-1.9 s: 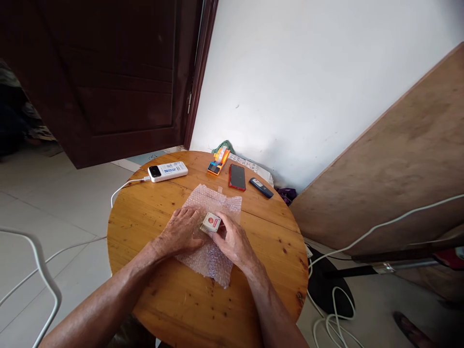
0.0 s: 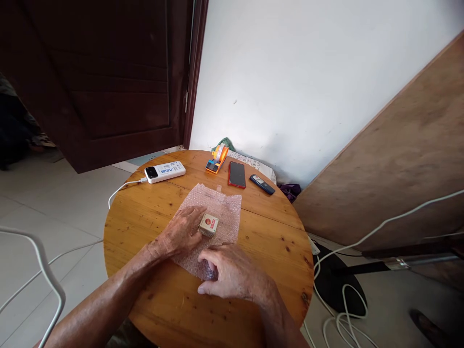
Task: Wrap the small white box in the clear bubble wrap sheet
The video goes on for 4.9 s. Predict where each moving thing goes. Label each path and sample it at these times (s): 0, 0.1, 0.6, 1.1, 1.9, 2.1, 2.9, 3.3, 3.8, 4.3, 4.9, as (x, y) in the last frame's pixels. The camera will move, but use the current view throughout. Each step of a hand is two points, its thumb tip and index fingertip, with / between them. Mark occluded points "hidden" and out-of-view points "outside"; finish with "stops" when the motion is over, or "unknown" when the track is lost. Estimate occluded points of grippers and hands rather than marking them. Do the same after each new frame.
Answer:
clear bubble wrap sheet: (207, 231) (207, 231) (206, 232) (209, 217) (211, 213) (211, 214) (210, 214) (211, 216) (210, 219) (205, 213) (204, 213)
left hand: (197, 230)/(207, 209) (199, 232)/(209, 211) (199, 223)/(204, 204) (203, 222)/(205, 209) (193, 219)/(200, 219) (195, 218)/(199, 220) (200, 220)/(205, 219) (200, 223)/(206, 222) (200, 222)/(204, 222) (201, 222)/(203, 221) (195, 217)/(197, 220)
right hand: (203, 287)/(204, 269) (203, 281)/(202, 269) (206, 275)/(204, 270) (215, 249)/(212, 256) (223, 230)/(222, 232) (227, 224)/(224, 230) (222, 220)/(219, 223) (224, 220)/(222, 225) (236, 216)/(233, 216) (219, 226)/(215, 222) (212, 231)/(210, 222)

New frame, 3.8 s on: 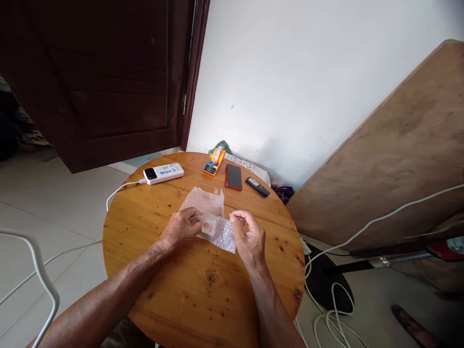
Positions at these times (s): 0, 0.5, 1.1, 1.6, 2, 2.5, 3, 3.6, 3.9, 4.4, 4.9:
clear bubble wrap sheet: (208, 219) (203, 215) (203, 214) (203, 213) (202, 210) stops
left hand: (198, 223)/(202, 222) (200, 222)/(202, 222) (194, 218)/(196, 220) (190, 211)/(196, 208) (203, 226)/(208, 228) (204, 231)/(213, 227) (204, 229)/(211, 229) stops
right hand: (234, 217)/(231, 217) (217, 227)/(213, 223) (210, 231)/(208, 223) (211, 232)/(208, 225) (210, 231)/(208, 223) (212, 231)/(208, 223) (214, 232)/(211, 221) (215, 231)/(211, 223) stops

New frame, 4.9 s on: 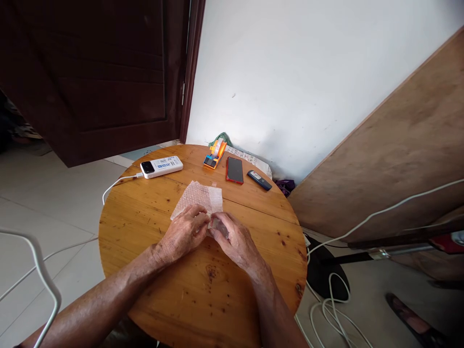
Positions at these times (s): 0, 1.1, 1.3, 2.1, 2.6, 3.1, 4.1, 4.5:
left hand: (205, 222)/(209, 224) (204, 223)/(210, 222) (204, 223)/(210, 223) (204, 223)/(210, 223) (204, 223)/(211, 223) (204, 222)/(209, 223) (190, 214)/(194, 205) (185, 213)/(178, 212)
right hand: (214, 229)/(209, 220) (217, 227)/(214, 211) (220, 223)/(217, 209) (221, 224)/(207, 214) (219, 209)/(220, 216) (219, 217)/(223, 225) (212, 220)/(211, 211) (215, 218)/(202, 214)

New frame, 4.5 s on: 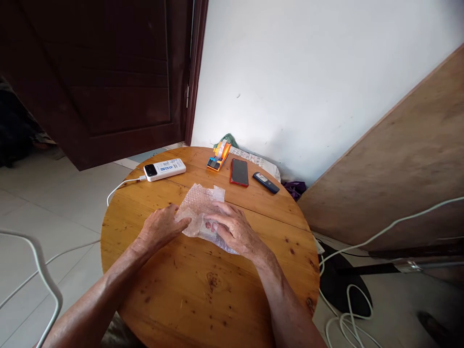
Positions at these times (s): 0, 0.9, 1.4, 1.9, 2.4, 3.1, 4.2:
clear bubble wrap sheet: (203, 216) (207, 214) (213, 214) (216, 217) (221, 217) (219, 217) (211, 216)
left hand: (186, 217)/(180, 216) (198, 215)/(192, 221) (198, 230)/(213, 227) (203, 228)/(216, 225) (202, 229)/(215, 228) (205, 233)/(218, 230) (209, 238)/(216, 242)
right hand: (217, 223)/(203, 218) (213, 224)/(202, 218) (213, 225)/(210, 217) (221, 227)/(217, 217) (229, 221)/(231, 226) (225, 226)/(231, 231) (224, 222)/(223, 206)

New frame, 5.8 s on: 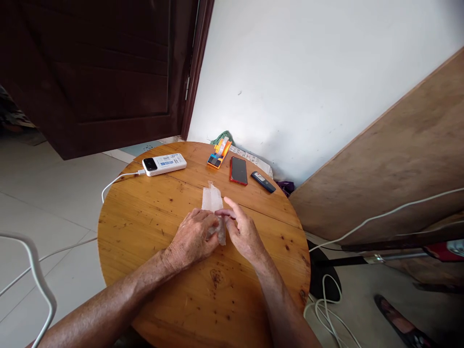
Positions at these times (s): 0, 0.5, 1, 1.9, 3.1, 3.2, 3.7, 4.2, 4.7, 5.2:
small white box: (215, 228) (216, 229) (214, 228) (216, 227) (214, 229) (214, 230) (213, 233) (217, 234) (215, 241) (217, 245)
clear bubble wrap sheet: (212, 212) (213, 213) (212, 212) (215, 211) (215, 223) (215, 227) (215, 234) (219, 234) (215, 239) (217, 242)
left hand: (212, 231)/(217, 229) (212, 232)/(217, 228) (211, 233)/(218, 229) (211, 233)/(220, 222) (209, 228)/(206, 214) (211, 229)/(207, 205) (209, 230)/(209, 229) (212, 234)/(214, 228) (215, 227)/(205, 234) (218, 244)/(220, 215)
right hand: (226, 217)/(221, 197) (229, 213)/(227, 198) (229, 203)/(226, 208) (216, 199)/(220, 204) (226, 225)/(218, 223) (226, 229)/(216, 226) (221, 247)/(213, 228) (225, 243)/(217, 228) (215, 251)/(217, 228) (224, 239)/(220, 231)

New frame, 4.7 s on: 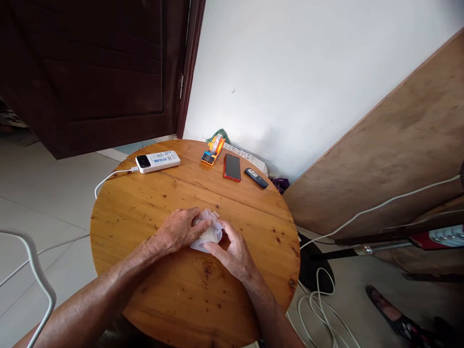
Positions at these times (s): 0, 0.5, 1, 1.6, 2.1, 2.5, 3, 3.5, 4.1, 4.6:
small white box: (207, 233) (209, 238) (210, 237) (211, 238) (211, 233) (207, 229) (207, 227) (206, 225) (207, 223) (208, 220)
clear bubble wrap sheet: (207, 231) (209, 235) (210, 236) (211, 236) (211, 231) (207, 229) (207, 227) (206, 225) (207, 223) (208, 220)
left hand: (207, 220)/(198, 227) (209, 235)/(212, 209) (211, 233)/(215, 206) (210, 233)/(212, 203) (208, 228)/(208, 200) (208, 221)/(207, 198) (205, 217)/(203, 196) (204, 213)/(203, 196) (207, 220)/(205, 197) (204, 216)/(202, 196)
right hand: (207, 243)/(209, 221) (216, 231)/(212, 224) (217, 229)/(213, 225) (223, 221)/(217, 230) (215, 209)/(215, 215) (214, 215)/(208, 217) (215, 219)/(204, 218) (214, 226)/(206, 226) (212, 232)/(210, 209) (206, 229)/(207, 208)

